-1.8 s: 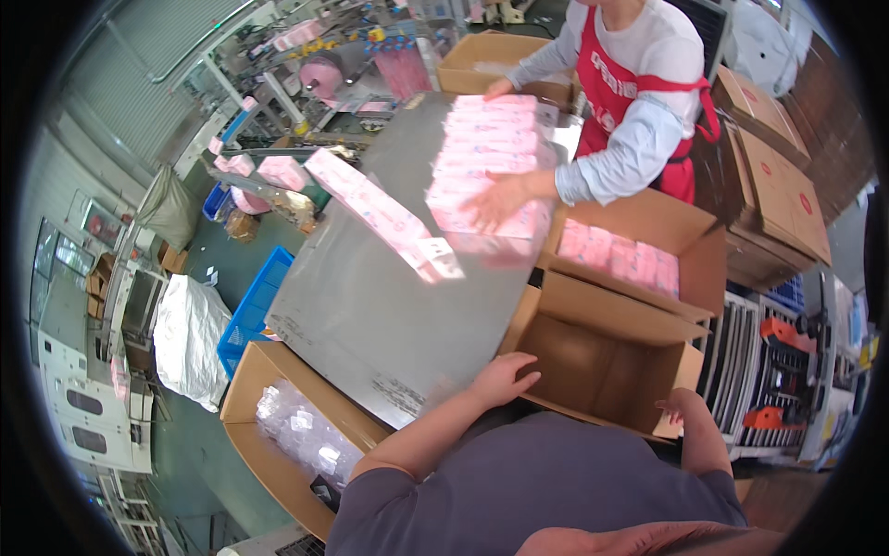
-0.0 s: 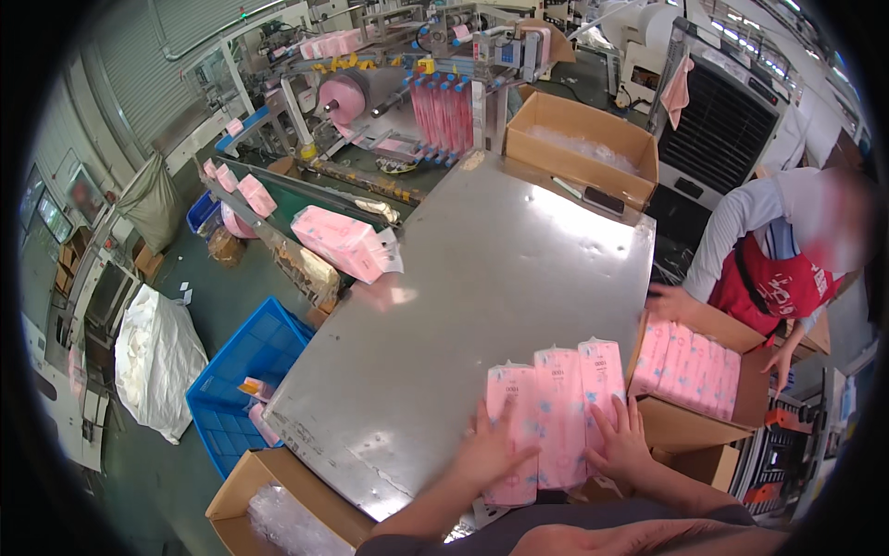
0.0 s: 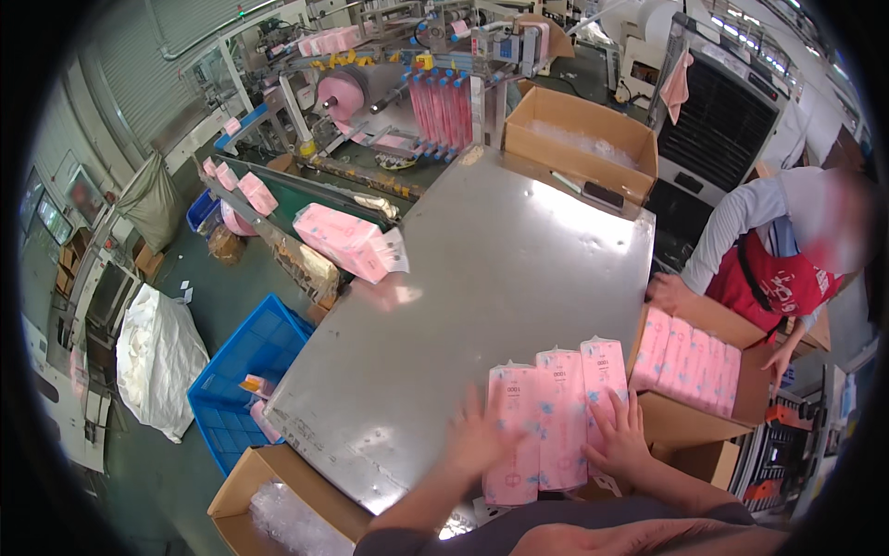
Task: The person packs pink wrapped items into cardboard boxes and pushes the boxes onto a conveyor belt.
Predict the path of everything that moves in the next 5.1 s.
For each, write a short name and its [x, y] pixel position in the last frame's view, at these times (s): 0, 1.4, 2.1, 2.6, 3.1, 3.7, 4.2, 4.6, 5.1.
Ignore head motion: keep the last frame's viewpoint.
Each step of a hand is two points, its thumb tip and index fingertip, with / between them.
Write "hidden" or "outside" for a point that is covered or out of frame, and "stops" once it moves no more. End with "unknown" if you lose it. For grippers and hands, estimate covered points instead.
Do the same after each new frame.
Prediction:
bunch of pink wrapped packs: [556, 420] [519, 433] [515, 426] [675, 434] [667, 474] [627, 472] [639, 467] stops
bunch of pink wrapped packs: hidden hidden hidden hidden hidden [437, 310] [454, 323] [574, 384] [562, 348]
left hand: [524, 430]/[496, 385] [448, 291]/[425, 272] [383, 428]/[400, 420] [487, 413]/[505, 405] [609, 434]/[599, 431] [573, 507]/[591, 481] [538, 348]/[522, 320] [544, 355]/[519, 319] [424, 280]/[365, 271]
right hand: [584, 450]/[594, 405] [572, 458]/[572, 418] [616, 383]/[594, 380] [752, 390]/[728, 383] [706, 467]/[696, 471] [618, 519]/[614, 501] [615, 493]/[612, 478] [570, 421]/[587, 377] [552, 376]/[572, 331]

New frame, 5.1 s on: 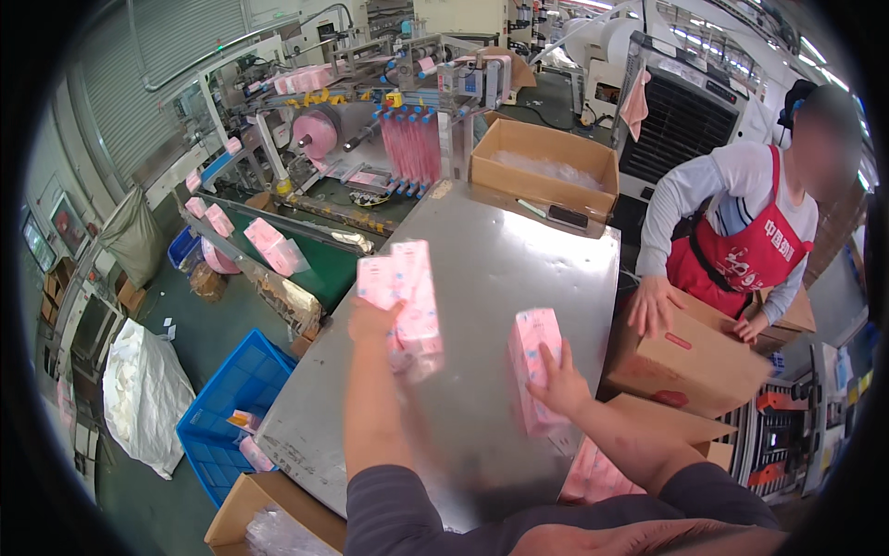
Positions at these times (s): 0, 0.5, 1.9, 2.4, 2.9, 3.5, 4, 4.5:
bunch of pink wrapped packs: [539, 364] [530, 440] [501, 452] [471, 452] [478, 451] [662, 484] [659, 482] [642, 481]
left hand: [405, 308]/[350, 302] [494, 451]/[451, 413] [436, 314]/[412, 292] [397, 488]/[396, 473] [380, 445]/[386, 436] [603, 437]/[598, 435] [620, 502]/[623, 459] [597, 495]/[618, 464]
right hand: [529, 388]/[545, 346] [554, 452]/[562, 411] [550, 475]/[545, 441] [552, 476]/[546, 442] [583, 401]/[555, 407] [738, 463]/[718, 473] [708, 483]/[710, 474] [668, 516]/[669, 494]

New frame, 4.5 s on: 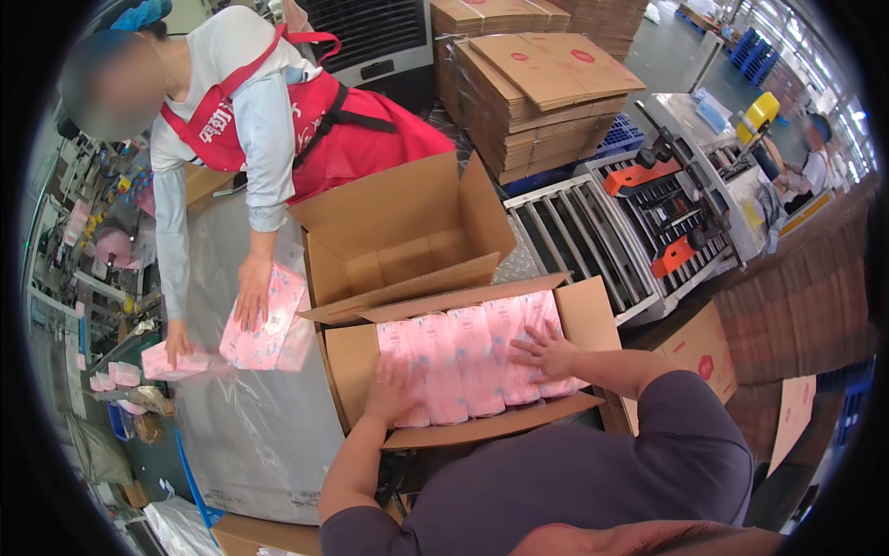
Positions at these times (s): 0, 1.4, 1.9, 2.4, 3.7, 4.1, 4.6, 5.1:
brown cardboard box: [469, 361] [488, 357] [556, 310] [651, 211] [692, 212] [692, 212] hidden hidden
brown cardboard box: [690, 361] [690, 361] [690, 361] [690, 361] [708, 395] [661, 381] [475, 382] [498, 325]
bunch of pink wrapped packs: [475, 357] [494, 332] hidden hidden hidden hidden hidden hidden
left hand: [420, 401]/[411, 364] [431, 366]/[387, 341] [463, 350]/[450, 346] [576, 227]/[552, 221] [464, 398]/[456, 385] [454, 413]/[442, 351] [401, 419]/[391, 401] [432, 424]/[418, 422]
right hand: [531, 383]/[513, 360] [532, 321]/[544, 292] [565, 315]/[565, 290] [637, 215]/[637, 202] [674, 397]/[681, 389] [776, 439]/[796, 423] [593, 358]/[589, 320] [625, 264]/[619, 220]

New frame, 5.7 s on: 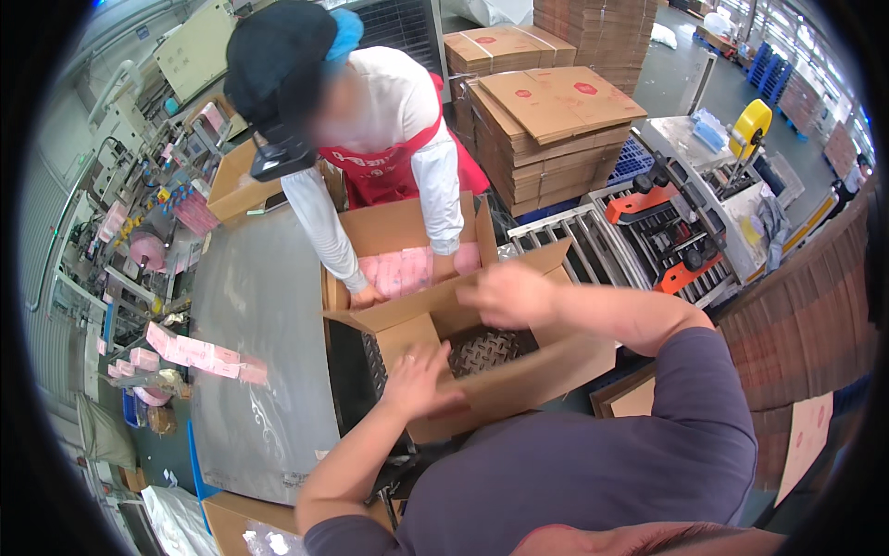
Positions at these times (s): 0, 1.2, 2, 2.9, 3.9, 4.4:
brown cardboard box: [479, 347] [495, 357] [487, 375] [429, 360] stops
left hand: [463, 405]/[448, 364] [371, 365]/[398, 367] [395, 385]/[377, 380] [273, 513]/[272, 512] [306, 554]/[309, 550] [313, 555]/[318, 549]
right hand: [495, 321]/[476, 304] [425, 390]/[422, 363] [601, 314]/[602, 324] [546, 353]/[552, 315] [532, 357]/[534, 321] [537, 357]/[539, 323]

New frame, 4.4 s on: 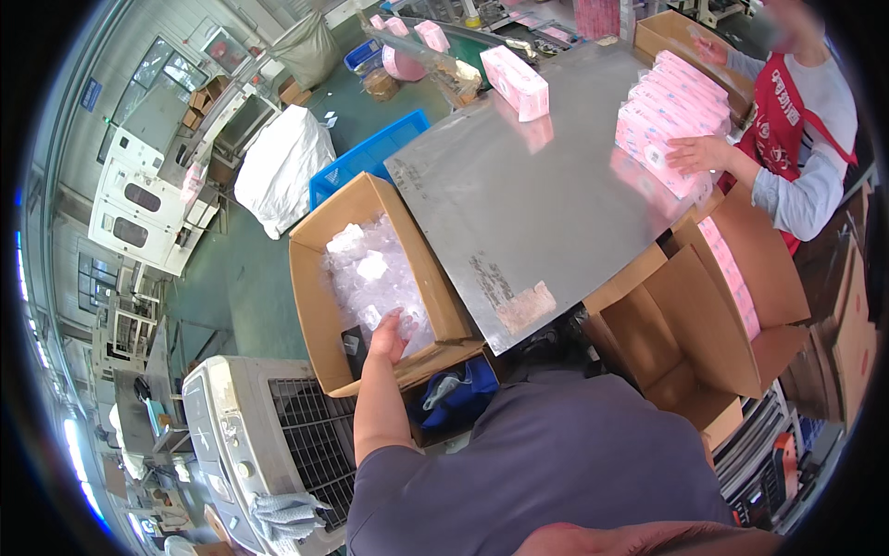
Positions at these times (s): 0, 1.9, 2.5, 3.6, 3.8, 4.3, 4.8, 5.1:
brown cardboard box: [667, 347] [670, 360] [680, 338] [684, 301] stops
bunch of pink wrapped packs: hidden [535, 114] [535, 114] [545, 99] [554, 101] [584, 176] [586, 195] [578, 199]
left hand: [393, 310]/[401, 310] [611, 301]/[606, 286] [423, 224]/[405, 204] [508, 67]/[485, 61] [523, 87]/[486, 75] [552, 187]/[512, 155] [560, 91]/[543, 74] [519, 131]/[518, 124]
right hand: [676, 435]/[705, 424] [669, 439]/[705, 440] [675, 369]/[688, 354] [579, 113]/[617, 103] [577, 108]/[613, 95] [619, 215]/[655, 186] [601, 224]/[607, 195] [655, 217]/[680, 200]

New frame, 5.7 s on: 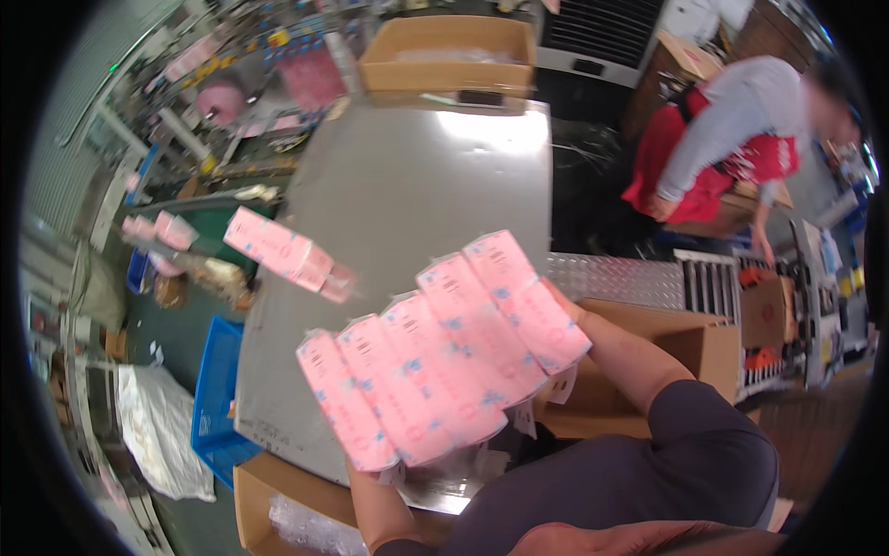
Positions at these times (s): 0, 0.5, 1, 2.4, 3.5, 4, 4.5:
bunch of pink wrapped packs: [442, 354] [697, 387] [611, 379] stops
bunch of pink wrapped packs: hidden hidden [316, 265] [342, 261] [378, 257] [370, 250] [453, 378]
left hand: [345, 387]/[353, 379] [514, 345]/[528, 345] [554, 403]/[567, 376] [450, 275]/[421, 253] [370, 248]/[351, 231] [329, 248]/[317, 245] [455, 430]/[422, 391]
right hand: [531, 275]/[500, 291] [814, 367]/[790, 341] [661, 384]/[656, 367] [611, 401]/[603, 382] [407, 283]/[412, 237] [404, 258]/[408, 217] [514, 386]/[502, 341]

